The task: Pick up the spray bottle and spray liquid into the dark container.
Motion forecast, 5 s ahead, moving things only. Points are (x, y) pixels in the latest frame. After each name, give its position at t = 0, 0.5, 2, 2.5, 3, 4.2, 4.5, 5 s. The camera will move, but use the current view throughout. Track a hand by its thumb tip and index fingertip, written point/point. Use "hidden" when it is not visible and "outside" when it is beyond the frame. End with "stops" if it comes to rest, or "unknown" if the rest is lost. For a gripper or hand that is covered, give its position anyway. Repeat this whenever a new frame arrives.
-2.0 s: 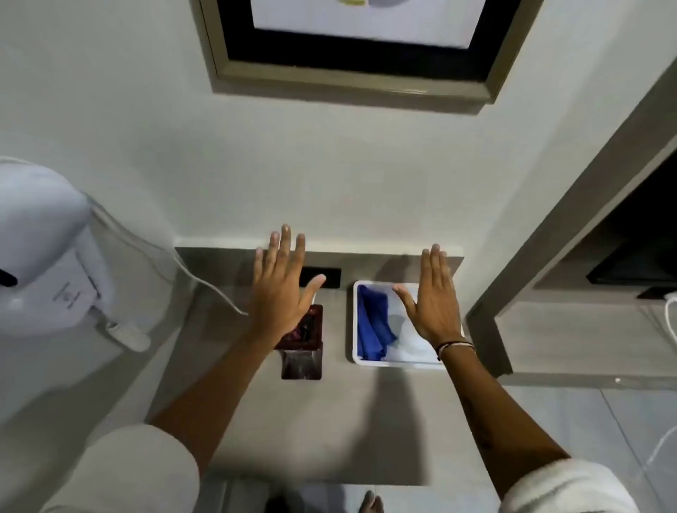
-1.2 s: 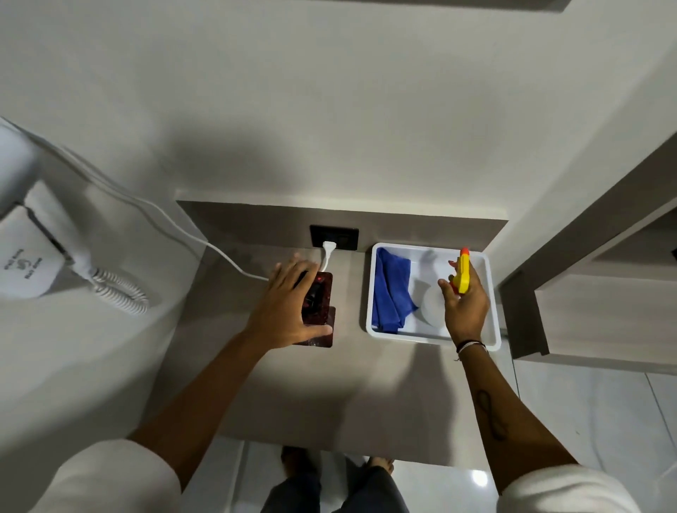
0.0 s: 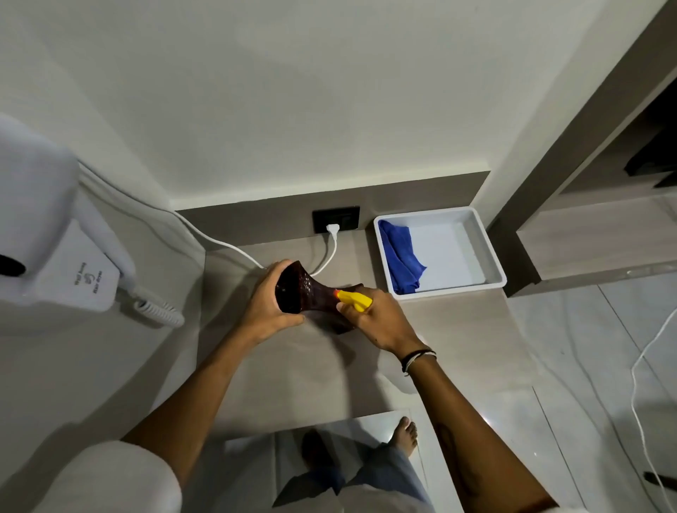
dark red hourglass-shaped vase: (315, 295) (323, 309) (331, 297) (321, 302) (324, 305) (332, 304) (342, 303) (344, 292)
spray bottle with yellow trigger head: (381, 335) (403, 335) (410, 337) (381, 341) (413, 340) (418, 345) (452, 301) (456, 252)
left hand: (305, 321)/(294, 268) (306, 306)/(287, 288) (311, 330)/(299, 271) (312, 294)/(300, 295) (306, 282)/(291, 282) (321, 284)/(300, 296) (344, 295)/(314, 282) (356, 313)/(332, 258)
right hand: (338, 302)/(340, 298) (364, 299)/(372, 305) (372, 303)/(385, 315) (337, 315)/(348, 325) (370, 307)/(387, 316) (377, 321)/(389, 324) (432, 266)/(438, 263) (454, 226)/(467, 209)

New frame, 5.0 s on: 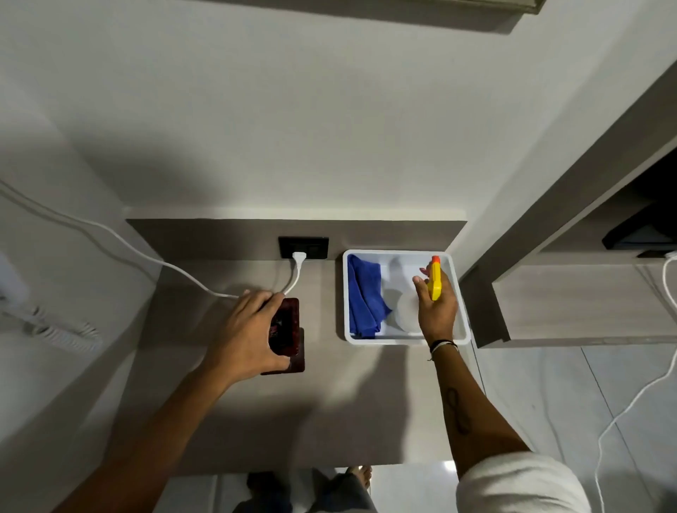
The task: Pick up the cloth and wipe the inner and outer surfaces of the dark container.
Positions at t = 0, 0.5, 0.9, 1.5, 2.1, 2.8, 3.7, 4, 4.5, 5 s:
dark red hourglass-shaped vase: (288, 334) (287, 331) (287, 331) (287, 331) (265, 340) (260, 353) (252, 361) (259, 361) (266, 358) (270, 356)
blue cloth: (366, 297) (366, 297) (366, 297) (362, 291) (346, 308) (246, 373) (309, 373) (309, 363) (298, 372) (286, 362)
left hand: (293, 362)/(280, 296) (295, 361)/(281, 300) (293, 359)/(279, 298) (292, 359)/(278, 299) (251, 367)/(246, 305) (239, 380)/(237, 323) (237, 341)/(224, 326) (249, 393)/(235, 318) (252, 388)/(242, 324) (252, 389)/(243, 329)
right hand: (417, 277)/(434, 261) (422, 316)/(432, 318) (357, 291)/(365, 265) (353, 298)/(361, 272) (359, 317)/(365, 285) (253, 393)/(256, 335) (321, 380)/(328, 339) (319, 372)/(329, 335) (304, 389)/(314, 343) (291, 392)/(298, 341)

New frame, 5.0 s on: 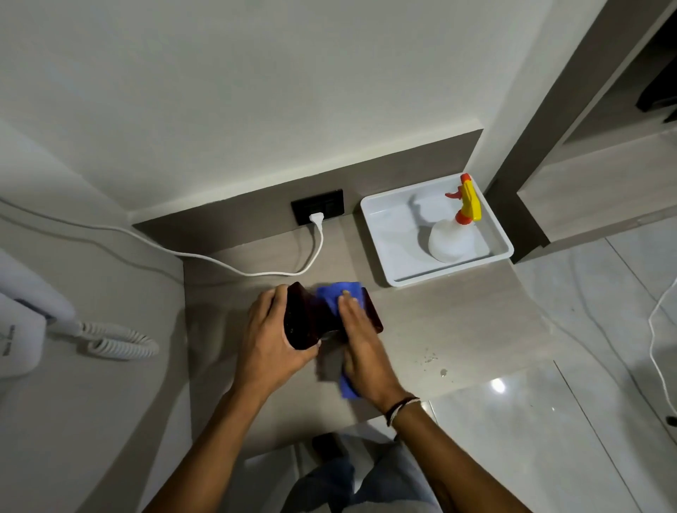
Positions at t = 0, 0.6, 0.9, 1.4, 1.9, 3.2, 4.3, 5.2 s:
dark red hourglass-shaped vase: (323, 315) (323, 312) (305, 318) (315, 315) (317, 317) (312, 312) (313, 319) (330, 298)
blue cloth: (341, 317) (318, 325) (373, 340) (368, 322) (357, 305) (370, 321) (347, 307) (380, 298)
left hand: (317, 350)/(289, 296) (309, 344)/(282, 300) (292, 323)/(266, 308) (306, 351)/(265, 289) (305, 354)/(274, 302) (318, 348)/(259, 283) (304, 354)/(271, 302) (360, 329)/(305, 268)
right hand: (355, 343)/(347, 293) (330, 348)/(319, 301) (387, 337)/(370, 305) (381, 319)/(364, 294) (360, 333)/(351, 288) (383, 323)/(365, 299) (358, 340)/(344, 298) (402, 331)/(385, 287)

